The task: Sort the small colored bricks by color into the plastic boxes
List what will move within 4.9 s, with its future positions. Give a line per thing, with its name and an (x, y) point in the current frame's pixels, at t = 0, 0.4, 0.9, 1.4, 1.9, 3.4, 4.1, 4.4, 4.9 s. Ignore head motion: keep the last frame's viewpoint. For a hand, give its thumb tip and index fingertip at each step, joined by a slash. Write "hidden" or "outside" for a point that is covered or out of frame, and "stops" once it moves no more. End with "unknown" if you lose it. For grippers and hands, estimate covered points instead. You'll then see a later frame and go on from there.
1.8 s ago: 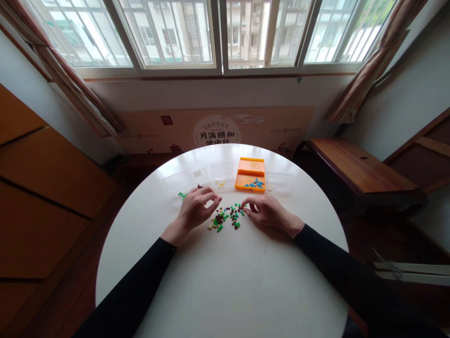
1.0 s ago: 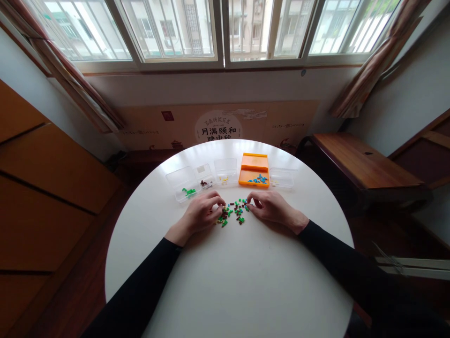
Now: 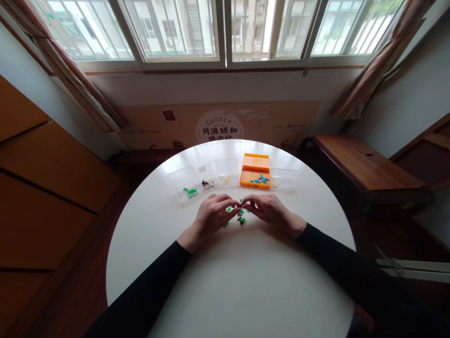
long dark brown brick: (239, 206) (229, 194) (205, 184) hidden hidden hidden hidden hidden hidden
small blue brick: hidden (247, 200) (248, 200) (248, 199) (249, 200) (253, 184) hidden hidden hidden
left hand: (240, 209)/(239, 206) (226, 197)/(228, 196) (203, 183)/(203, 184) (206, 185)/(206, 185) (231, 209)/(231, 208) (227, 208)/(228, 208) (227, 207)/(227, 209) (228, 212)/(228, 210) (227, 207)/(228, 207)
right hand: (245, 207)/(243, 206) (248, 203)/(244, 200) (251, 203)/(246, 201) (252, 202)/(248, 201) (250, 204)/(248, 201) (257, 189)/(254, 188) (254, 193)/(253, 195) (258, 184)/(256, 184) (262, 181)/(259, 178)

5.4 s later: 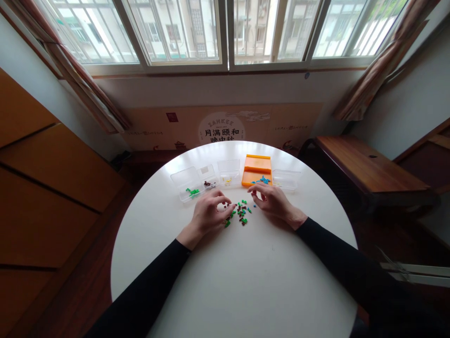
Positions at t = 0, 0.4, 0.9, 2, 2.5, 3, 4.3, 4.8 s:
small blue brick: hidden hidden hidden hidden hidden hidden (248, 207) (255, 185)
right hand: (255, 195)/(249, 194) (254, 196)/(249, 194) (254, 196)/(249, 195) (253, 197)/(248, 196) (244, 208)/(243, 207) (249, 196)/(249, 197) (250, 209)/(248, 212) (257, 188)/(256, 189)

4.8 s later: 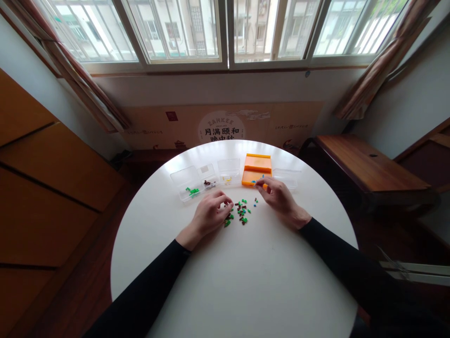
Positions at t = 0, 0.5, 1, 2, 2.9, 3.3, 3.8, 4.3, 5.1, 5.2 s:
small blue brick: hidden hidden hidden (241, 206) (241, 205) (266, 180) hidden hidden hidden hidden
small blue brick: (255, 206) (255, 206) (255, 206) (255, 206) (255, 206) (255, 206) (255, 206) (255, 205) (241, 205) (241, 205)
left hand: (231, 204)/(232, 208) (232, 204)/(232, 208) (233, 204)/(233, 208) (239, 209)/(240, 210) (238, 208)/(239, 208) (232, 204)/(233, 200) (232, 205)/(233, 202) (231, 206)/(232, 203) (240, 209)/(240, 210) (240, 208)/(240, 209)
right hand: (258, 187)/(256, 188) (263, 181)/(261, 181) (249, 212)/(246, 211) (246, 206)/(244, 206) (246, 205)/(244, 206) (265, 180)/(264, 180) (260, 191)/(258, 192) (259, 205)/(258, 208) (243, 204)/(244, 207) (242, 204)/(243, 207)

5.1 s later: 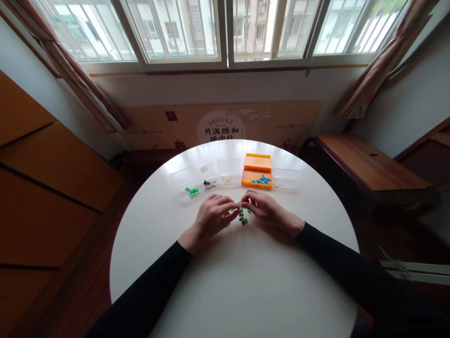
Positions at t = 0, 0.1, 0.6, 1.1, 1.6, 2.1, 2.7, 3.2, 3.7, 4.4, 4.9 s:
small blue brick: (240, 206) (240, 205) (240, 205) (240, 204) (243, 198) (263, 178) hidden hidden hidden hidden hidden
small brown brick: hidden hidden hidden hidden hidden hidden hidden hidden (225, 214) (220, 199) (205, 182)
left hand: (240, 210)/(239, 210) (240, 209)/(239, 210) (239, 207)/(238, 208) (237, 206)/(237, 206) (235, 205)/(236, 206) (233, 204)/(233, 208) (226, 207)/(228, 210) (216, 213)/(221, 211) (226, 218)/(228, 217) (220, 199)/(220, 202) (204, 182)/(204, 184)
right hand: (243, 204)/(243, 207) (242, 205)/(243, 208) (241, 206)/(243, 209) (241, 207)/(241, 208) (245, 199)/(245, 200) (264, 178)/(264, 179) (248, 202)/(247, 204) stops

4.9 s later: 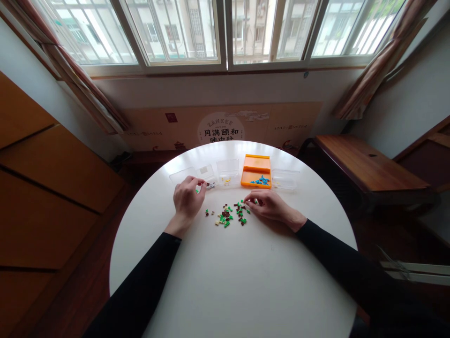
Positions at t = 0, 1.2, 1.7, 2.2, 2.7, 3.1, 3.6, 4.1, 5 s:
small brown brick: hidden (244, 204) (238, 207) (239, 210) (220, 191) (207, 184) hidden hidden hidden
small brown brick: hidden hidden hidden hidden hidden hidden hidden (253, 202) (238, 204)
left hand: (204, 183)/(204, 185) (229, 206)/(232, 207) (237, 210)/(239, 209) (239, 215)/(239, 215) (219, 192)/(220, 193) (204, 184)/(205, 186) (224, 207)/(227, 206) (223, 208)/(227, 208) (237, 209)/(238, 207)
right hand: (248, 203)/(246, 206) (245, 205)/(245, 205) (240, 210)/(240, 208) (240, 213)/(242, 212) (240, 213)/(245, 210) (243, 206)/(246, 210) (255, 196)/(251, 195) (256, 201)/(258, 199) (241, 204)/(240, 206)

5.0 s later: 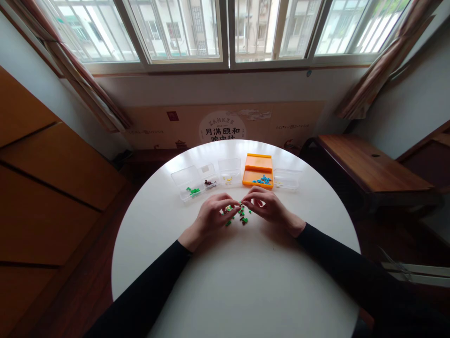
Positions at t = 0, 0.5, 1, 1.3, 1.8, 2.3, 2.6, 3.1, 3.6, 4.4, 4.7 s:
small brown brick: (241, 204) (241, 203) (212, 187) (207, 183) hidden hidden hidden hidden hidden hidden hidden
small dark brown brick: (209, 214) (209, 214) (209, 214) (209, 214) (211, 213) (212, 212) (209, 192) (211, 184) hidden hidden hidden
small green brick: (209, 212) (209, 212) (209, 212) (209, 212) (209, 212) (209, 212) (209, 212) (209, 212) (208, 209) (192, 186) hidden
left hand: (240, 208)/(241, 207) (240, 207)/(240, 206) (210, 186)/(211, 189) (204, 183)/(205, 184) (211, 207)/(214, 207) (211, 214)/(213, 215) (208, 194)/(211, 195) (207, 183)/(206, 185) (208, 212)/(205, 212) (190, 186)/(189, 189) (186, 187)/(186, 189)

